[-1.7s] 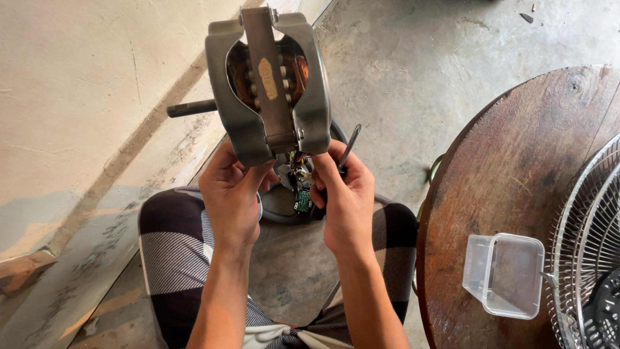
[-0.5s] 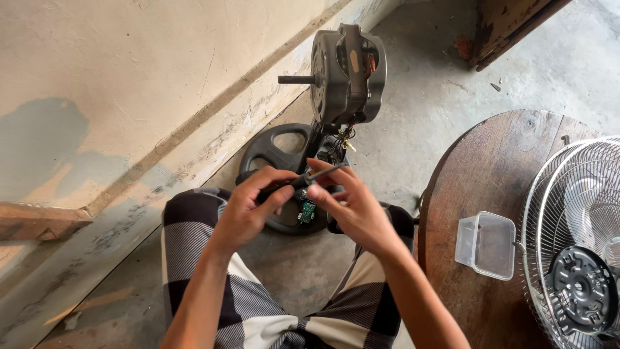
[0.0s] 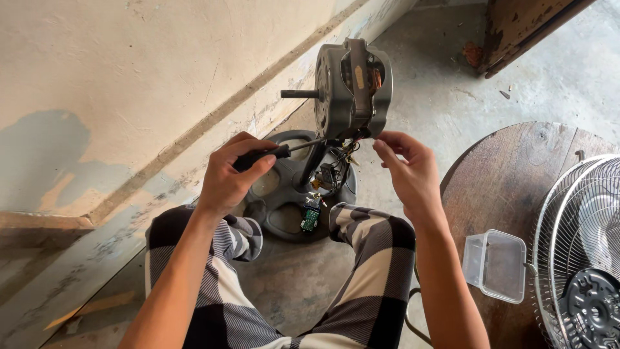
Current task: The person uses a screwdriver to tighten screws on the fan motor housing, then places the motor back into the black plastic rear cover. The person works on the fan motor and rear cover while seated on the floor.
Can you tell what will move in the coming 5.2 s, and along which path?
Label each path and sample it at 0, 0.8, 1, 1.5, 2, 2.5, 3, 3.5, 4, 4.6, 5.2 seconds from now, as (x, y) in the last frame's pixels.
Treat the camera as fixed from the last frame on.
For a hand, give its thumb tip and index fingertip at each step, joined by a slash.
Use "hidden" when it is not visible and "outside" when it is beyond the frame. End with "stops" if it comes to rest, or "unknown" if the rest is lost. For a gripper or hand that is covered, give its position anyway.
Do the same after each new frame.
black-handled screwdriver: (279, 152) (283, 150) (282, 148) (281, 147) (281, 148) (275, 139) stops
left hand: (273, 160)/(276, 150) (281, 158)/(283, 146) (280, 156)/(282, 146) (279, 156)/(281, 145) (284, 154)/(282, 145) (268, 136)/(265, 130) (264, 136)/(262, 124) (244, 124)/(258, 126) (252, 131)/(253, 121) (251, 134)/(256, 129) (247, 130)/(253, 126)
right hand: (376, 143)/(374, 137) (360, 144)/(355, 138) stops

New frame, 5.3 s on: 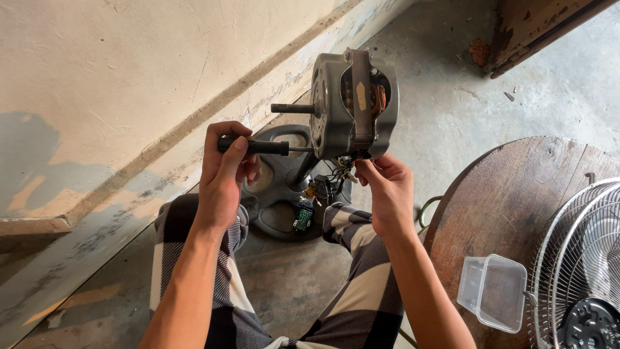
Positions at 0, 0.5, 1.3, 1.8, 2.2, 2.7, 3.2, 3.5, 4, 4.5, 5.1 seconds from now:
left hand: (241, 141)/(247, 135) (245, 146)/(248, 136) (235, 141)/(249, 143) (244, 142)/(249, 140) (245, 145)/(250, 143) (246, 146)/(249, 143) (249, 149)/(249, 143) (250, 151)/(247, 137) (252, 152)/(247, 136) (251, 153)/(247, 143) (245, 144)/(249, 145)

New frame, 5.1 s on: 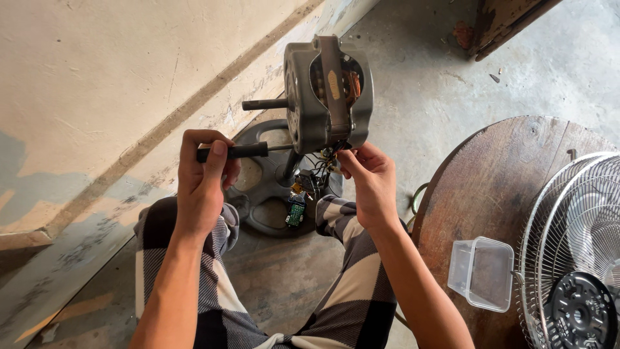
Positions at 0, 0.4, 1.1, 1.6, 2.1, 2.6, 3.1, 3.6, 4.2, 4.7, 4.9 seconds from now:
left hand: (219, 145)/(225, 146) (227, 147)/(225, 142) (227, 147)/(224, 139) (226, 149)/(219, 140) (231, 153)/(224, 141) (230, 152)/(224, 141) (223, 148)/(227, 145) stops

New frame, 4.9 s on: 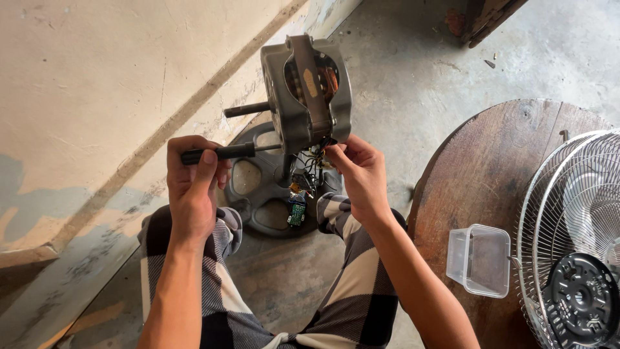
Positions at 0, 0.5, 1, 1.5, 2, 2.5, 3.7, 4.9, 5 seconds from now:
black-handled screwdriver: (232, 152) (232, 149) (232, 146) (233, 147) (234, 148) (233, 152) (246, 141) (247, 156) (247, 156)
left hand: (210, 153)/(207, 145) (215, 155)/(195, 142) (191, 150)/(203, 130) (201, 152)/(200, 126) (206, 155)/(204, 132) (209, 162)/(210, 148) (268, 151)/(268, 145) (267, 157)/(264, 148) (267, 157)/(262, 148)

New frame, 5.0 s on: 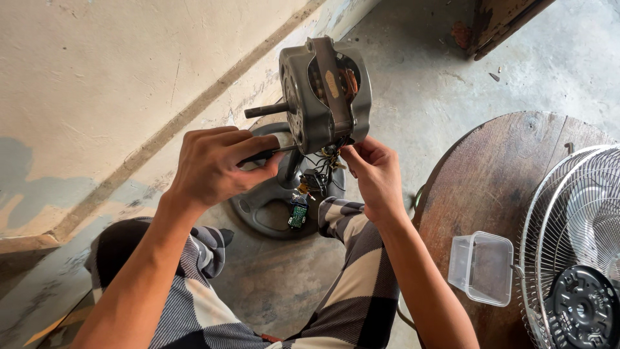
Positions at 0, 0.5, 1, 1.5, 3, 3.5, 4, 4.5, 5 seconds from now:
black-handled screwdriver: (260, 155) (260, 150) (260, 152) (260, 151) (263, 155) (249, 153) stops
gray metal fan motor on its stand: (325, 94) (328, 90) (326, 91) (327, 94) (321, 93) (314, 94) (313, 95) stops
left hand: (279, 157)/(275, 148) (281, 158)/(278, 142) (277, 157)/(277, 150) (280, 153)/(276, 152) (282, 155)/(274, 148) (264, 158)/(268, 151) (248, 155)/(264, 143) (247, 149)/(251, 140) (252, 152)/(255, 144)

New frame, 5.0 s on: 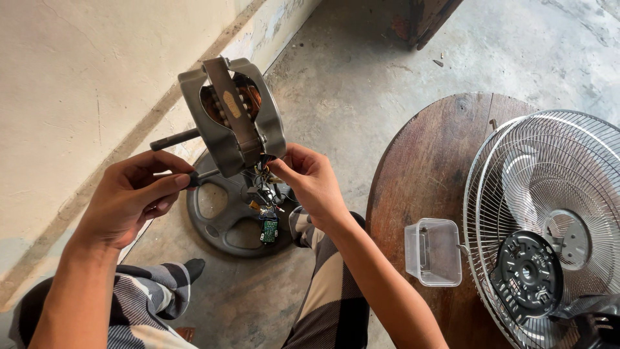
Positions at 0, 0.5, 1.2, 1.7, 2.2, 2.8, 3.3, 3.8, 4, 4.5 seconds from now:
gray metal fan motor on its stand: (232, 114) (230, 116) (236, 116) (247, 117) (253, 115) (251, 113) (256, 113) (254, 112) stops
left hand: (183, 180)/(187, 171) (187, 184)/(198, 173) (197, 186)/(208, 178) (198, 192)/(212, 181) (206, 195)/(209, 177) (203, 180)/(203, 169) (206, 180)/(205, 172) (209, 182)/(204, 175) (208, 182)/(205, 174) (198, 180)/(209, 169)

